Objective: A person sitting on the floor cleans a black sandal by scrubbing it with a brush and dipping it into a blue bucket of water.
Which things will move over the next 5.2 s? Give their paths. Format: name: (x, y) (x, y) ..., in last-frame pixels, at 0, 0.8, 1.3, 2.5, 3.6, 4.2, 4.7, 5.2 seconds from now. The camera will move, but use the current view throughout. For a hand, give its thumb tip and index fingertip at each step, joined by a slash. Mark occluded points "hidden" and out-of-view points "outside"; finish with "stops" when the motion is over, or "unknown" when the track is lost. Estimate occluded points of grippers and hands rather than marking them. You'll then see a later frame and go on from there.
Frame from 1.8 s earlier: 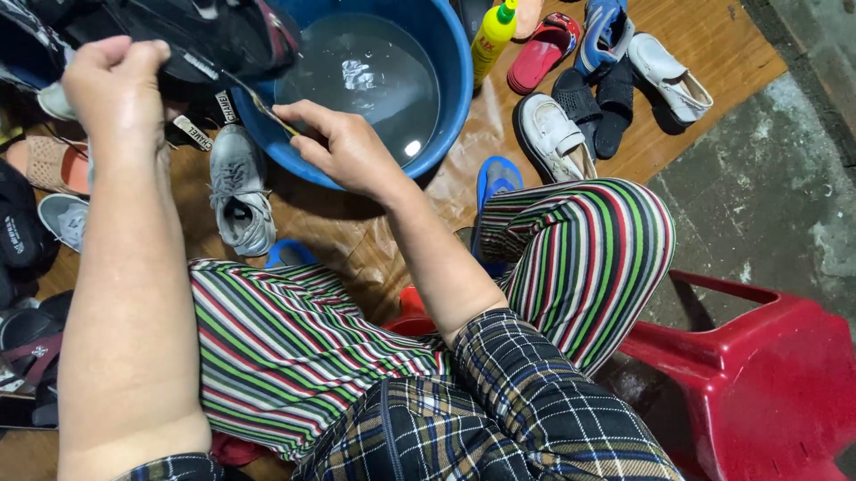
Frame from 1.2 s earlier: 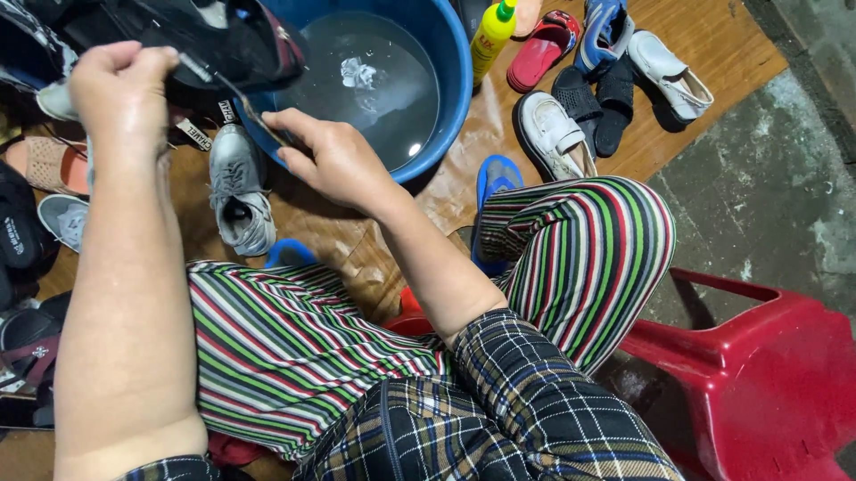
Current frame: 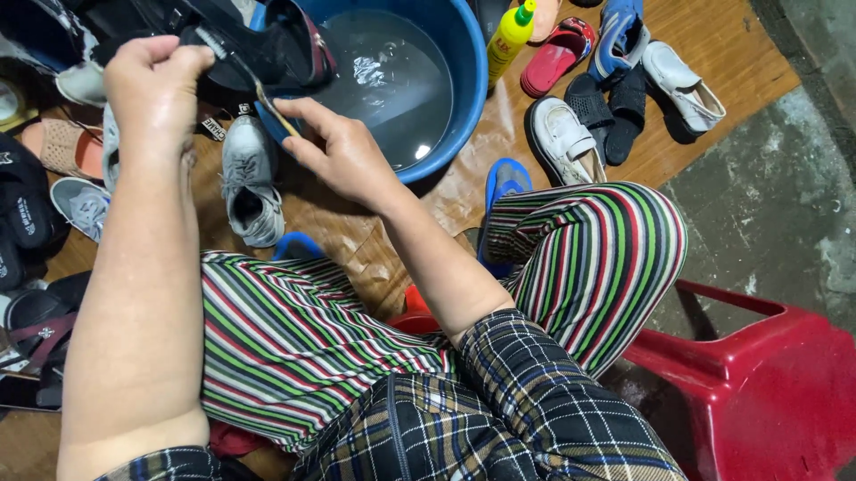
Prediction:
black sandal with maroon strap: (243, 43) (218, 34) (217, 32) (252, 16) (213, 8) (254, 23) (254, 42) (267, 44)
toothbrush-style scrubbing brush: (265, 102) (272, 109) (331, 95) (368, 53) (417, 81) (309, 87) (309, 95) (310, 98)
left hand: (200, 56)/(177, 42) (188, 58)/(159, 39) (184, 61)/(185, 55) (208, 1)/(229, 20) outside/(191, 3) outside/(209, 25) (175, 4)/(207, 25) (196, 5)/(226, 29)
right hand: (292, 145)/(278, 106) (303, 152)/(287, 118) (343, 129)/(326, 93) (368, 74)/(369, 52) (427, 103)/(429, 97) (327, 121)/(320, 93) (328, 122)/(319, 96) (318, 119)/(313, 94)

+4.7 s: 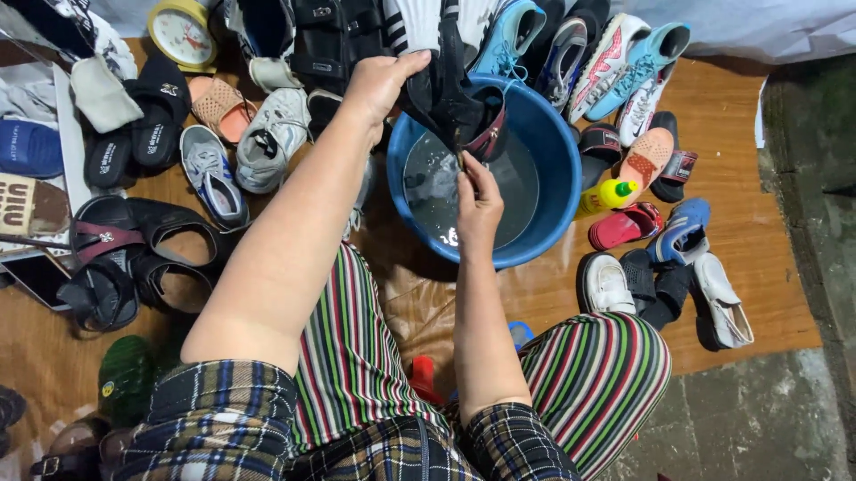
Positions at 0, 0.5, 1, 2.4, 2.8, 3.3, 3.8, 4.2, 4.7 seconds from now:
black sandal with maroon strap: (452, 104) (459, 110) (452, 113) (449, 109) (464, 85) (462, 101) (460, 108) (469, 119) (470, 115)
toothbrush-style scrubbing brush: (459, 154) (461, 157) (455, 161) (454, 161) (454, 157) (440, 173) (440, 175) (450, 178) (442, 174)
left hand: (421, 59)/(425, 78) (434, 65)/(434, 86) (425, 59)/(423, 86) (422, 68)/(416, 86) (417, 82)/(419, 71) (426, 96)/(426, 83) (429, 105)/(428, 90) (435, 120)/(435, 98) (438, 112)/(437, 88)
right hand: (461, 179)/(465, 158) (458, 174)/(464, 155) (456, 178)/(459, 160) (457, 180)/(458, 160) (445, 184)/(453, 165) (425, 185)/(443, 167) (425, 183)/(443, 168) (451, 173)/(457, 168) (444, 171)/(429, 161)

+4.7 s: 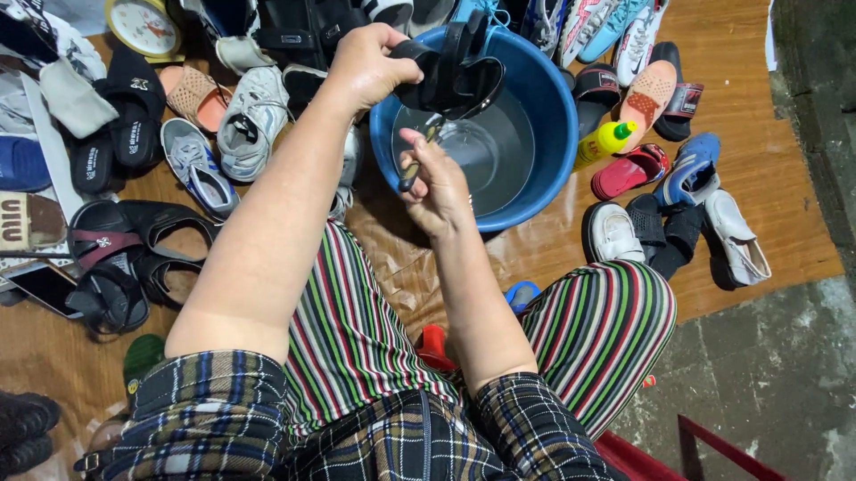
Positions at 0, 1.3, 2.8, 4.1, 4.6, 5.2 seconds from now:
black sandal with maroon strap: (448, 77) (454, 69) (458, 82) (447, 72) (432, 55) (398, 34)
toothbrush-style scrubbing brush: (424, 144) (427, 134) (453, 137) (428, 136) (421, 132) (452, 127)
left hand: (413, 78)/(410, 52) (414, 68)/(412, 42) (415, 77)/(416, 55) (403, 63)/(403, 42) (383, 42)/(385, 21) (336, 5)/(338, 3)
right hand: (426, 141)/(409, 132) (424, 148)/(409, 131) (467, 129)/(444, 121) (438, 136)/(416, 133) (430, 141)/(407, 138) (458, 162)/(451, 152)

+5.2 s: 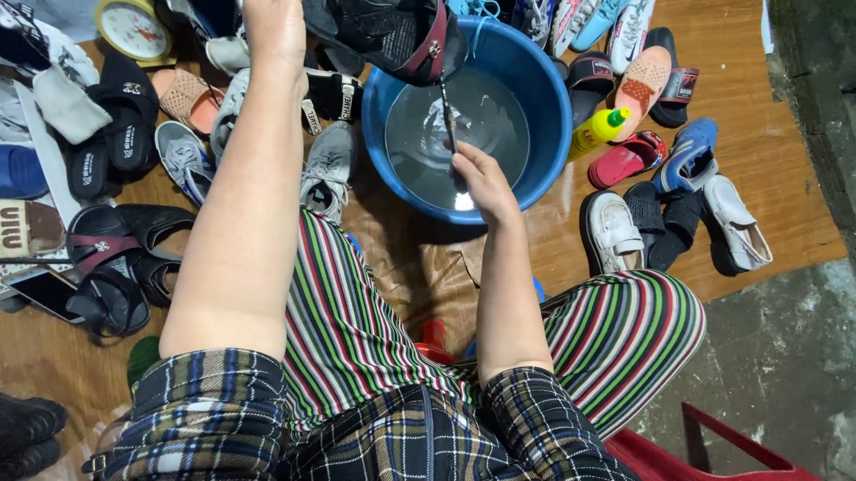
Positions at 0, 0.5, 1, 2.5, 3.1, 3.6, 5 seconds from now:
black sandal with maroon strap: (388, 29) (391, 46) (383, 52) (415, 51) (408, 45) (414, 50) (416, 40)
toothbrush-style scrubbing brush: (448, 123) (456, 130) (487, 152) (418, 109) (438, 103) (438, 115) (426, 115)
left hand: (324, 3)/(326, 1) (329, 4)/(330, 5) (333, 7)/(332, 11) (386, 19)/(388, 21) (377, 18)/(375, 11) (368, 16)/(372, 12) (372, 26)/(373, 19)
right hand: (455, 158)/(448, 147) (468, 151)/(458, 143) (497, 165)/(494, 163) (432, 146)/(428, 122) (451, 140)/(447, 118) (447, 146)/(445, 124) (425, 150)/(431, 126)

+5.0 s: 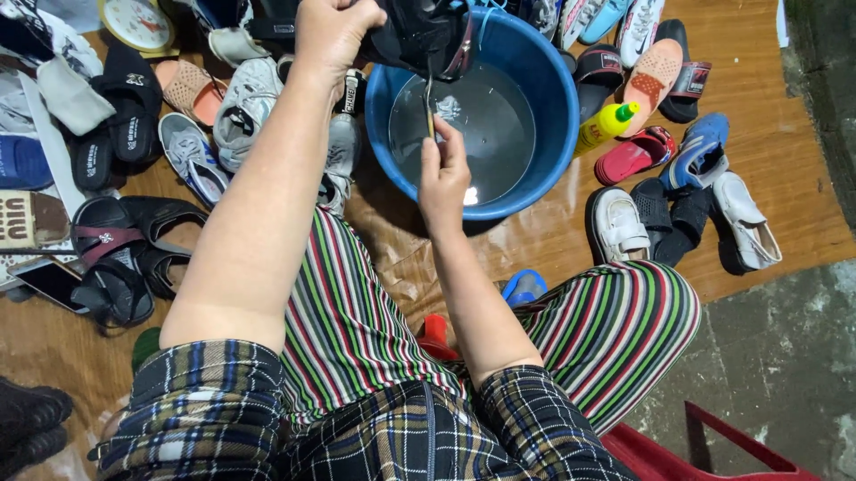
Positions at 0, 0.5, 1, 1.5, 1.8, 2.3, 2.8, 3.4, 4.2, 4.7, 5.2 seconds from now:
black sandal with maroon strap: (420, 33) (441, 61) (456, 82) (444, 61) (438, 64) (453, 55) (449, 59) (443, 61) (480, 97) (470, 86) (476, 87)
toothbrush-style scrubbing brush: (429, 110) (433, 126) (462, 130) (445, 120) (434, 127) (422, 136) (420, 137) (418, 136) (477, 127) (460, 136) (464, 136)
left hand: (376, 18)/(377, 12) (396, 71)/(400, 48) (419, 98)/(420, 66) (411, 78)/(408, 45) (408, 78)/(402, 42) (423, 77)/(418, 41) (420, 77)/(412, 39) (414, 73)/(405, 37) (440, 106)/(441, 74) (430, 98)/(429, 61) (433, 101)/(435, 62)
right hand: (429, 144)/(434, 120) (421, 146)/(436, 126) (455, 135)/(465, 127) (439, 140)/(443, 126) (424, 140)/(430, 128) (414, 144)/(426, 135) (416, 141)/(425, 135) (411, 142)/(418, 138) (467, 129)/(464, 125) (455, 132)/(451, 131) (475, 124)/(460, 129)

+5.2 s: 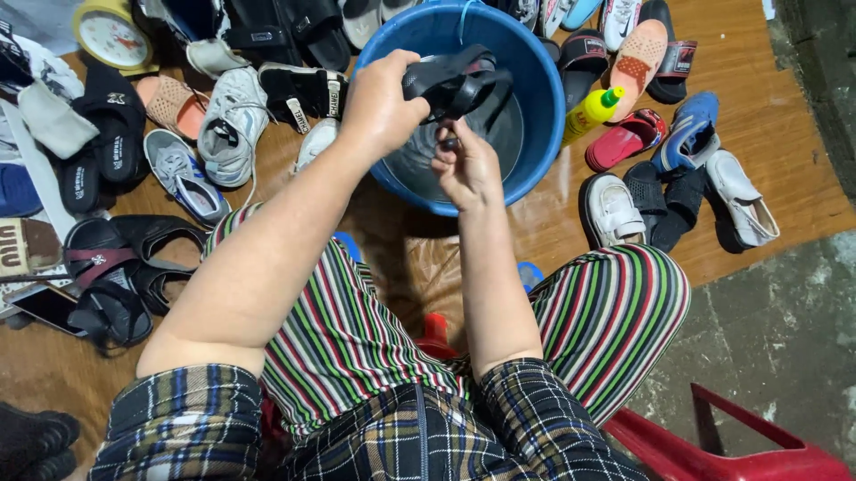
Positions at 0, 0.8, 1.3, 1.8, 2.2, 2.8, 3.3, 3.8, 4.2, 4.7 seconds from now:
black sandal with maroon strap: (455, 80) (447, 82) (407, 54) (414, 55) (388, 40) (372, 36) (371, 36) (338, 33) (354, 47) (358, 37)
toothbrush-style scrubbing brush: (448, 131) (457, 120) (418, 120) (421, 121) (437, 118) (448, 114) (446, 120) (449, 161) (458, 132) (440, 106)
left hand: (412, 98)/(412, 58) (407, 97)/(405, 63) (372, 63)/(374, 38) (376, 66)/(379, 41) (350, 21)/(347, 7) (336, 26)/(331, 13) (258, 97)/(257, 83) (166, 80)/(169, 68) (188, 96)/(189, 86) (231, 74)/(230, 65)
right hand: (457, 118)/(443, 124) (449, 119)/(443, 128) (400, 146)/(400, 143) (404, 141)/(398, 142) (425, 137)/(423, 131) (448, 148)/(452, 134) (442, 144)/(449, 135) (457, 174)/(461, 177) (462, 146)/(467, 146) (443, 132)/(446, 123)

